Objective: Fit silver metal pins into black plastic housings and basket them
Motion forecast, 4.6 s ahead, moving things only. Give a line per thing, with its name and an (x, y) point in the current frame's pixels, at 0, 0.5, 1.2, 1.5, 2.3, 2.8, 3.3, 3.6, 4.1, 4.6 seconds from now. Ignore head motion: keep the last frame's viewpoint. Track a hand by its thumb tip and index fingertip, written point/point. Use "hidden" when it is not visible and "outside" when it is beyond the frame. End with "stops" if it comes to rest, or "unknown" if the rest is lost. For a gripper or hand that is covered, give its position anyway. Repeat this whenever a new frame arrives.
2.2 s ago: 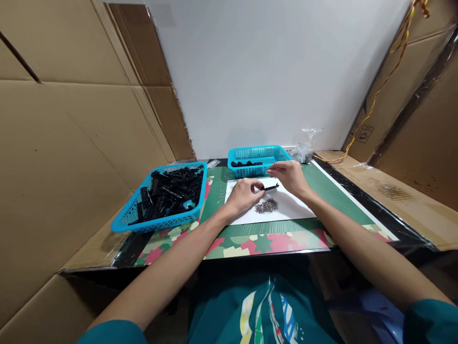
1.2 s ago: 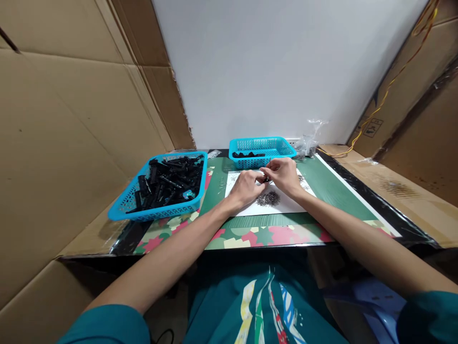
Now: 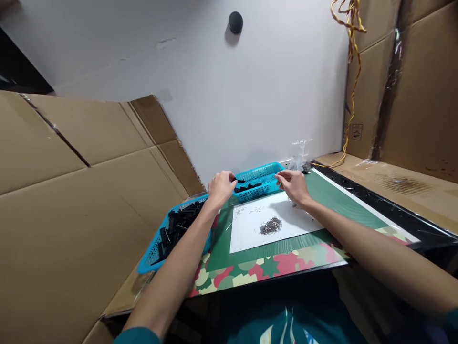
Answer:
black plastic housing: hidden hidden hidden hidden hidden (183, 208) (249, 187) (263, 197) (258, 194) (254, 188)
left hand: (236, 182)/(237, 180) (242, 188)/(245, 186) (230, 181)/(232, 184) (210, 190)/(208, 196) (189, 239)/(190, 235) (189, 208)/(183, 211) (248, 180)/(249, 181) (260, 186)/(260, 193) (263, 194)/(258, 183) (259, 192)/(264, 185)
right hand: (272, 173)/(274, 180) (273, 198)/(273, 205) (277, 217)/(280, 217) (279, 220)/(283, 220) (266, 201)/(274, 202) (265, 199)/(274, 200) (265, 181)/(271, 185) (264, 182)/(269, 186) (265, 188)/(269, 190) (263, 184)/(269, 187)

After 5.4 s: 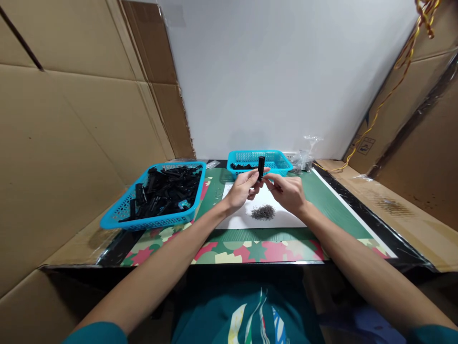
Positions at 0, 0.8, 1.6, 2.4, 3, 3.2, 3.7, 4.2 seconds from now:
black plastic housing: (261, 168) (262, 173) (268, 181) (268, 194) (263, 195) (263, 196) (259, 175) (254, 176)
left hand: (263, 171)/(271, 170) (264, 175)/(257, 186) (267, 185)/(263, 177) (264, 198)/(265, 200) (265, 199)/(265, 204) (266, 199)/(265, 204) (257, 177)/(253, 178) (252, 170)/(249, 171)
right hand: (266, 179)/(263, 181) (261, 181)/(260, 184) (270, 181)/(267, 183) (269, 174)/(271, 183) (259, 181)/(267, 190) (261, 182)/(267, 192) (291, 159)/(286, 165) (294, 180)/(294, 182)

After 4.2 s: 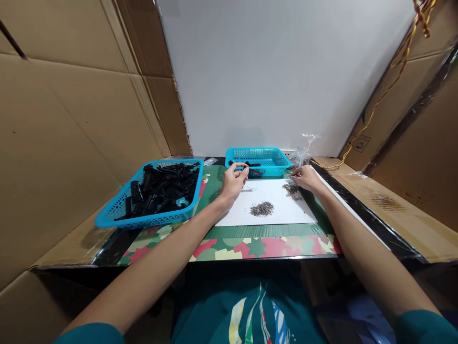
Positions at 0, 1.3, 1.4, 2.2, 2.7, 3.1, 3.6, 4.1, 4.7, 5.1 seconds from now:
black plastic housing: (253, 173) (255, 173) (258, 173) (259, 180) (264, 185) (263, 189) (264, 189) (263, 189) (264, 192) (265, 193)
left hand: (250, 168)/(248, 168) (261, 179)/(257, 178) (262, 179)/(257, 179) (266, 183)/(265, 186) (266, 184)/(268, 183) (269, 191)/(266, 200) (269, 192)/(263, 202) (268, 191)/(261, 202) (269, 194)/(265, 205) (270, 196)/(273, 200)
right hand: (291, 177)/(292, 180) (284, 177)/(290, 178) (280, 178)/(282, 178) (265, 180)/(268, 182) (273, 179)/(277, 182) (272, 186)/(272, 190) (270, 187)/(271, 191) (269, 187)/(271, 191) (270, 190)/(272, 194) (272, 191)/(273, 194)

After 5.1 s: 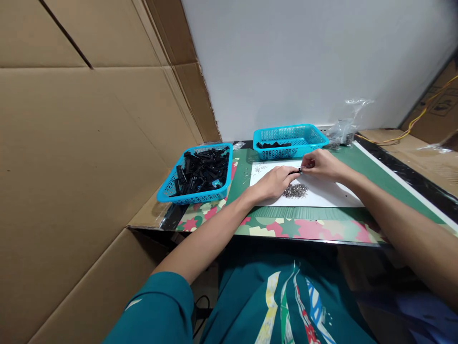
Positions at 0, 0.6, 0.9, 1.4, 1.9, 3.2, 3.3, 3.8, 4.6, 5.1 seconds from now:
black plastic housing: (296, 171) (295, 172) (296, 171) (295, 172) (294, 172) (287, 125) (281, 131) (280, 140) hidden hidden
left hand: (301, 173)/(304, 178) (300, 175)/(300, 181) (301, 175)/(299, 183) (300, 174)/(300, 181) (298, 175)/(299, 180) (295, 123)/(287, 132) (289, 126)/(281, 134) (285, 135)/(274, 144) (207, 165)/(200, 163) (207, 189)/(195, 184)
right hand: (303, 169)/(304, 172) (302, 169)/(306, 173) (300, 169)/(304, 174) (307, 160)/(305, 165) (293, 155)/(306, 158) (307, 133)/(313, 143) (307, 132)/(314, 143) (296, 170)/(296, 174) (284, 168)/(285, 170) (287, 167)/(287, 170)

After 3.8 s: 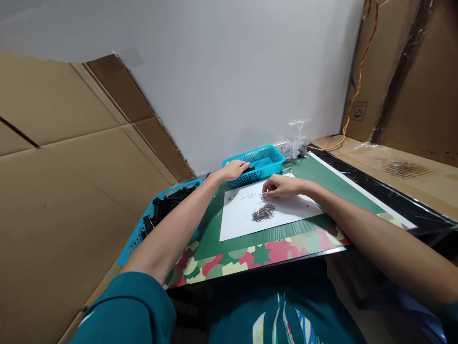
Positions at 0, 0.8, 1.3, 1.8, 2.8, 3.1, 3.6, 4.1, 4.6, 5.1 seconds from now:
black plastic housing: hidden hidden hidden hidden (246, 187) (249, 188) (246, 191) (257, 195) (261, 201) (256, 192)
left hand: (250, 164)/(244, 173) (178, 212)/(171, 212) (181, 239)/(169, 235) (178, 222)/(170, 225) (254, 186)/(254, 184) (255, 186)/(256, 186) (252, 185)/(251, 188) (259, 193)/(262, 194) (260, 195)/(262, 198) (260, 196)/(263, 192)
right hand: (265, 196)/(266, 199) (257, 194)/(259, 196) (259, 194)/(260, 196) (259, 189)/(261, 191) (252, 181)/(261, 183) (250, 184)/(261, 185) (248, 187)/(255, 188) (261, 185)/(270, 184) (268, 187)/(274, 186) (268, 185)/(276, 185)

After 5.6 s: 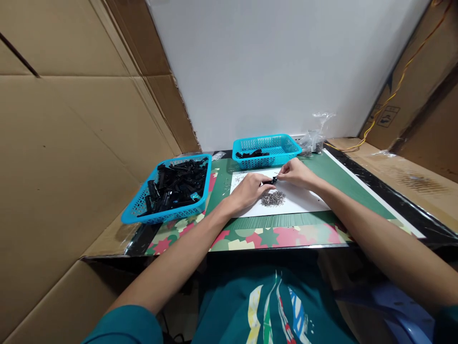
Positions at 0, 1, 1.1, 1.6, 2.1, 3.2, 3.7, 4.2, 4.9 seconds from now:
black plastic housing: (270, 181) (269, 181) (269, 181) (270, 181) (269, 179) (251, 165) (259, 172) (259, 172) (261, 162)
left hand: (277, 186)/(276, 189) (273, 185)/(276, 189) (274, 185)/(275, 190) (274, 186)/(272, 192) (270, 179)/(271, 185) (256, 165)/(260, 162) (270, 172)/(269, 177) (269, 171)/(264, 176) (261, 169)/(267, 171)

